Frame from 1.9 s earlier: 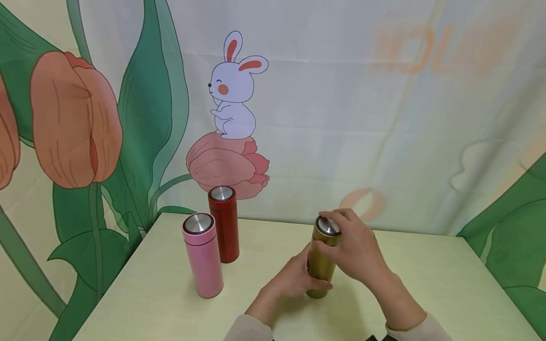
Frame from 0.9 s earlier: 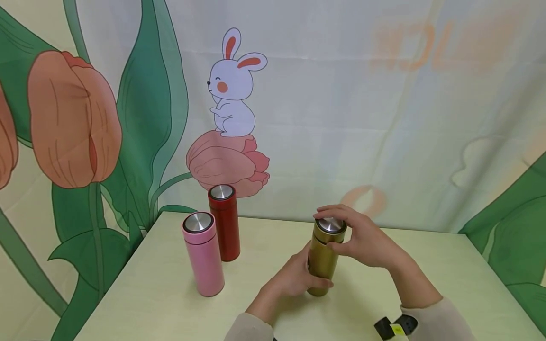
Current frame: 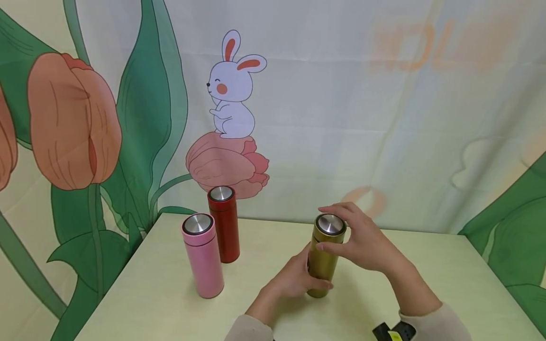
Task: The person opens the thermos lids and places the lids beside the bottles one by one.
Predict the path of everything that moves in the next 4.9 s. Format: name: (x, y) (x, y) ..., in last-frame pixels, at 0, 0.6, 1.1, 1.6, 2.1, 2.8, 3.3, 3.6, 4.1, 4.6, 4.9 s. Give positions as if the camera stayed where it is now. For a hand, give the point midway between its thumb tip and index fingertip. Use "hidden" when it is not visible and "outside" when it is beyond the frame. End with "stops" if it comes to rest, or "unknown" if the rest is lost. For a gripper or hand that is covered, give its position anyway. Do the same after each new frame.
gold thermos lid with silver top: (328, 229) (327, 229) (325, 229) (326, 230) (328, 230) (330, 230) (329, 231) (329, 231) (331, 228) (335, 221) (343, 218)
right hand: (308, 222) (308, 222) (309, 222) (309, 222) (309, 223) (312, 225) (312, 226) (312, 225) (313, 223) (318, 217) (323, 213)

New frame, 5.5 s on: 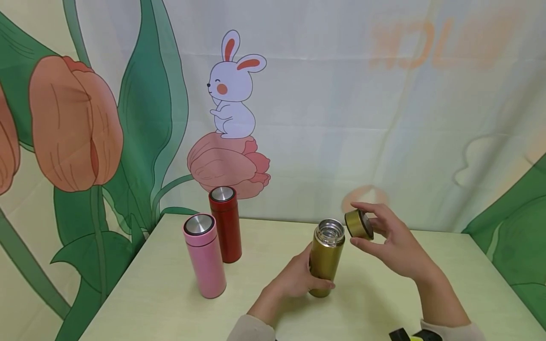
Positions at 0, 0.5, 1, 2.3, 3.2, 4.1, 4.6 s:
gold thermos bottle: (325, 261) (325, 261) (324, 261) (325, 261) (325, 261) (328, 238) (319, 220)
gold thermos lid with silver top: (358, 224) (361, 234) (358, 245) (355, 257) (355, 260) (355, 252) (354, 239)
left hand: (319, 253) (319, 253) (319, 253) (319, 254) (319, 255) (319, 240) (311, 223)
right hand: (337, 217) (340, 226) (338, 237) (337, 247) (336, 246) (336, 240) (336, 229)

